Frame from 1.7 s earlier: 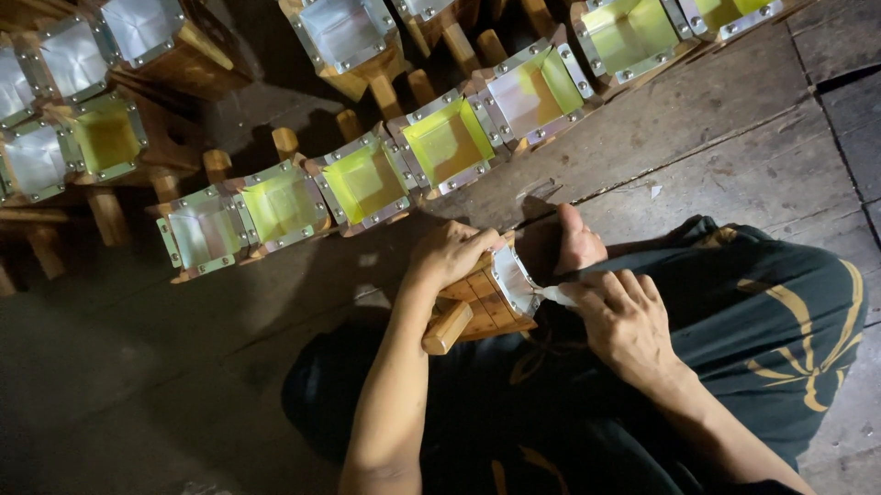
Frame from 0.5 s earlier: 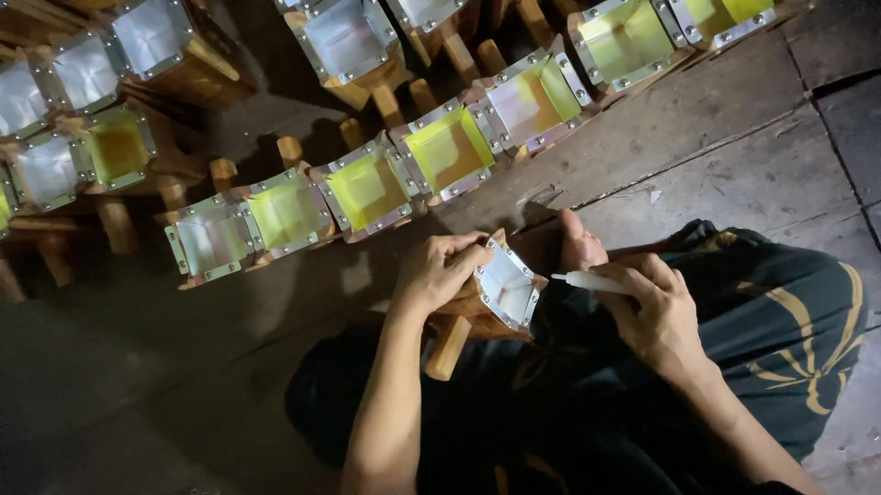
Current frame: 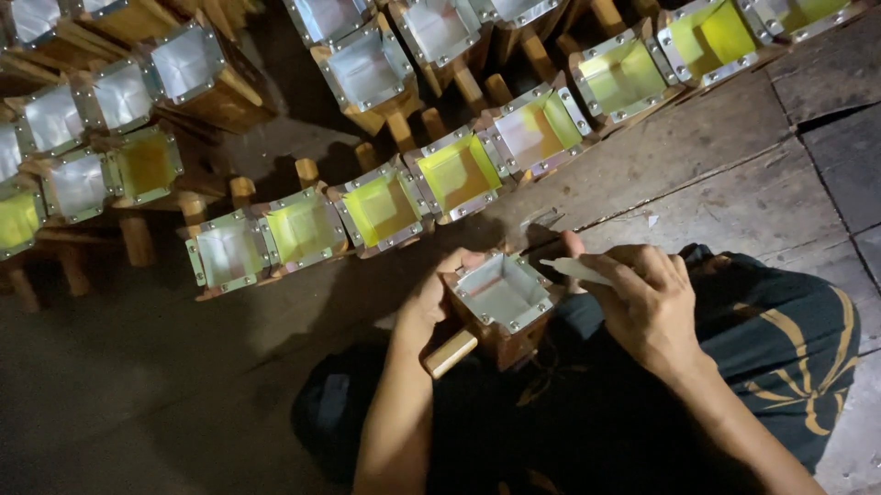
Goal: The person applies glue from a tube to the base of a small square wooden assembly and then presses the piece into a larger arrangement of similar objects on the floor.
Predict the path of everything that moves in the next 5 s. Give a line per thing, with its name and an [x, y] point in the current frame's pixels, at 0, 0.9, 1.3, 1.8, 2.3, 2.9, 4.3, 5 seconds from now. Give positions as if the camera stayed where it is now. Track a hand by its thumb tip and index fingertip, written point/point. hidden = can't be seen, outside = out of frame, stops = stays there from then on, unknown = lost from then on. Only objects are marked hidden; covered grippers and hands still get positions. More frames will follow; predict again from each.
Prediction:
small white glue bottle: [578, 271] [540, 264] [536, 266] [534, 271] [542, 290] [489, 299] [586, 302] [558, 295]
left hand: [483, 257]/[490, 258] [493, 263]/[497, 270] [493, 258]/[500, 265] [492, 256]/[499, 262] [486, 263]/[495, 264] [492, 264]/[505, 264] [504, 289]/[487, 252] [518, 292]/[497, 253]
right hand: [584, 280]/[587, 260] [554, 259]/[545, 260] [548, 264]/[544, 266] [542, 273]/[536, 262] [541, 302]/[545, 286] [480, 298]/[487, 289] [593, 313]/[595, 298] [568, 299]/[561, 288]

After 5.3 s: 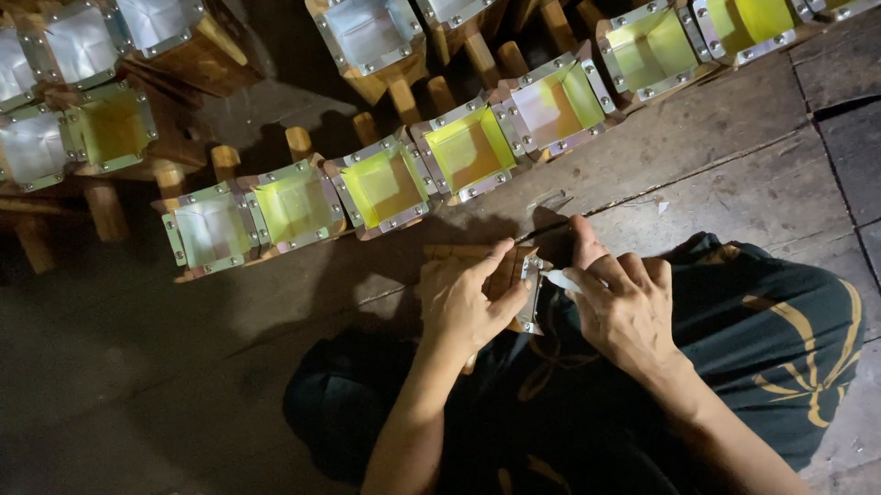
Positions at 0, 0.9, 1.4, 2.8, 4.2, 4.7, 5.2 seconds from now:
square wooden box with peg and clear metal-framed base: [493, 282] [480, 275] [473, 271] [471, 267] [484, 326] [463, 344] outside
small white glue bottle: [563, 281] [572, 316] [561, 313] [581, 281] [529, 221] stops
left hand: [534, 273]/[513, 231] [517, 299]/[493, 260] [521, 303]/[494, 266] [507, 294]/[477, 264] [490, 341]/[468, 287] [446, 329]/[433, 286] [350, 290]/[345, 273]
right hand: [577, 289]/[572, 275] [574, 324]/[576, 306] [564, 317]/[562, 306] [583, 294]/[584, 270] [535, 322]/[491, 314] [515, 298]/[468, 305] [197, 40]/outside

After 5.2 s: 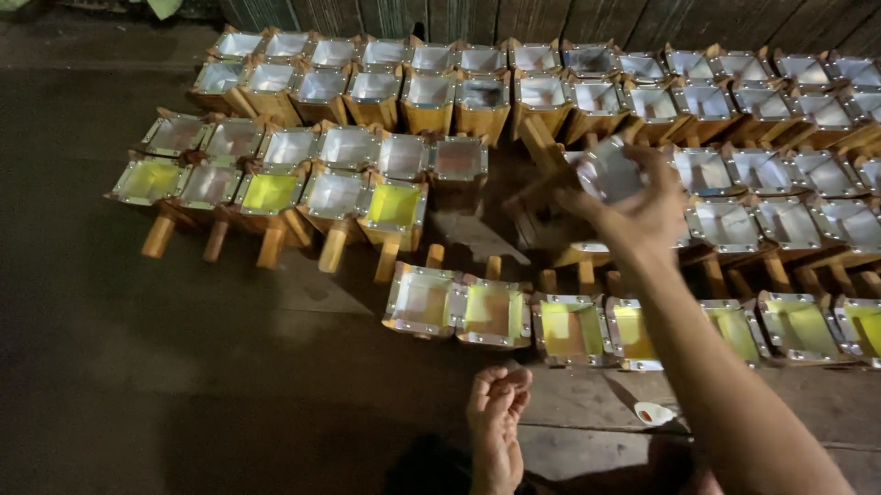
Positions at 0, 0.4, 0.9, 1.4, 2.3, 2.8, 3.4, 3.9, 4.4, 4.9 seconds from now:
square wooden box with peg and clear metal-framed base: [592, 186] [535, 161] [516, 173] [528, 182] [520, 173] stops
left hand: [509, 391]/[506, 375] [507, 382]/[507, 370] [521, 388]/[514, 374] [523, 397]/[516, 387] [493, 378]/[495, 370] [443, 379]/[452, 375] [465, 382]/[460, 374] [485, 387]/[482, 377] [544, 375]/[529, 367] [579, 398]/[563, 389]
right hand: [564, 198]/[625, 154] [500, 168]/[575, 154] [501, 180]/[540, 164] [537, 226]/[530, 236] [827, 361]/[850, 344] outside outside outside [826, 227]/[832, 225] [513, 198]/[517, 176]

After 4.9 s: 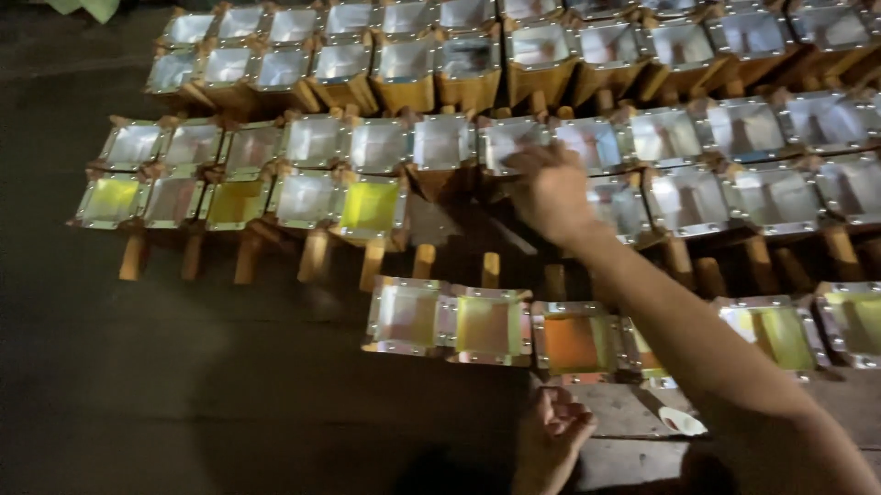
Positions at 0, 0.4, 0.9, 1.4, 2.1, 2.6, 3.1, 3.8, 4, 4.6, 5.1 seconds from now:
square wooden box with peg and blue-marked metal frame: [442, 151] [440, 146] [446, 123] outside outside outside outside outside outside outside outside
small white glue bottle: [680, 421] [680, 421] [680, 421] [680, 421] [680, 421] [680, 421] [680, 421] [711, 425] outside outside outside
left hand: [592, 417]/[575, 405] [590, 421]/[577, 400] [578, 419]/[567, 417] [488, 414]/[492, 419] outside/[560, 435] outside/[587, 440] outside/[583, 435] outside/[585, 491] outside outside outside
right hand: [507, 189]/[511, 162] [480, 193]/[479, 196] [476, 143]/[478, 136] outside outside outside/[686, 485] outside/[671, 475] [693, 429]/[702, 435] outside outside outside

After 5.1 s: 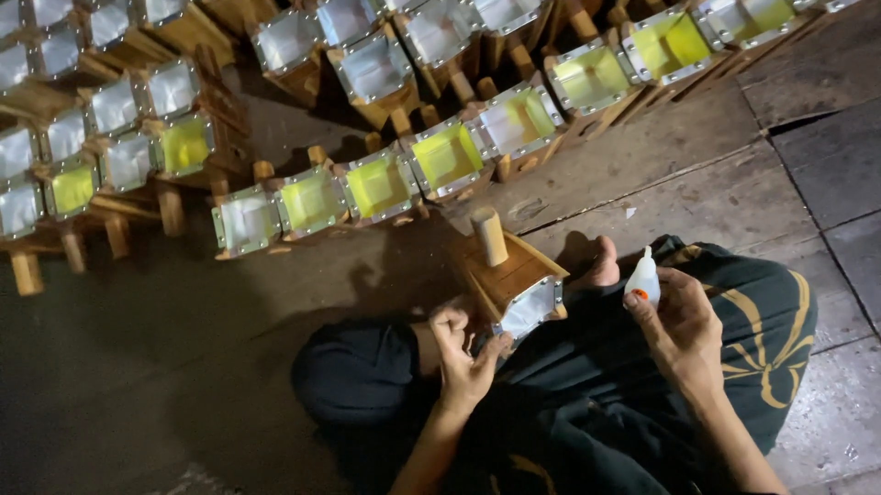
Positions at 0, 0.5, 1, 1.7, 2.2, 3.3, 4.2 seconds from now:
square wooden box with peg and blue-marked metal frame: [512, 282] [498, 275] stops
small white glue bottle: [643, 281] [550, 338] [530, 344] [525, 345] [524, 345] [522, 340] [568, 309]
right hand: [631, 298]/[646, 276] [553, 357]/[555, 326] [535, 360]/[534, 331] [529, 354]/[529, 330] [529, 354]/[530, 331] [532, 353]/[524, 330] [571, 316]/[569, 301]

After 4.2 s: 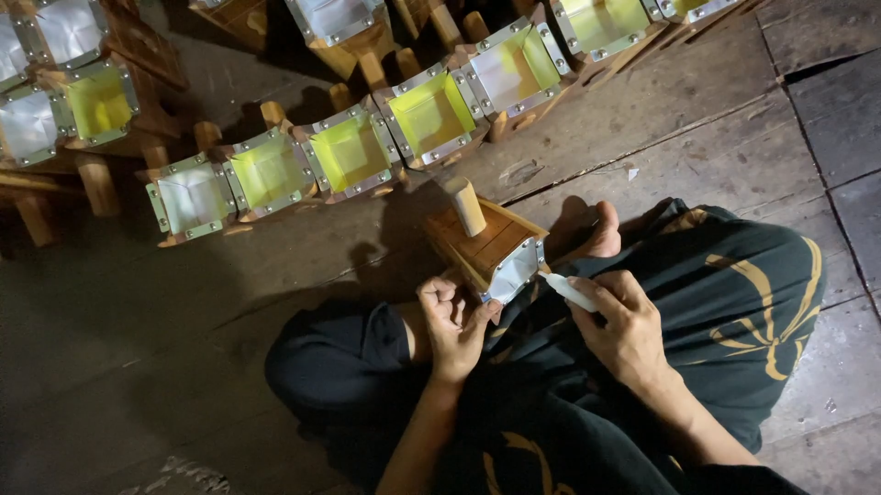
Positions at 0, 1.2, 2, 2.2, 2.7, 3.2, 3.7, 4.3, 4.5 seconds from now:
square wooden box with peg and blue-marked metal frame: [489, 249] [494, 250] [471, 274] [469, 273] [467, 275] [469, 274] [490, 277] stops
small white glue bottle: [571, 292] [579, 289] [557, 303] [553, 303] [551, 305] [552, 303] [587, 266] [571, 267] [569, 267]
left hand: [497, 303]/[451, 290] [498, 303]/[452, 291] [508, 293]/[454, 267] [509, 288]/[456, 262] [509, 295]/[459, 270] [511, 293]/[461, 271] [491, 277]/[457, 251] [516, 276]/[484, 250] [512, 271]/[479, 244]
right hand: [572, 297]/[571, 281] [579, 297]/[582, 284] [559, 307]/[557, 296] [555, 306]/[552, 296] [550, 305]/[549, 296] [550, 302]/[549, 293] [587, 276]/[589, 259] [582, 266]/[574, 259] [577, 268]/[570, 257]

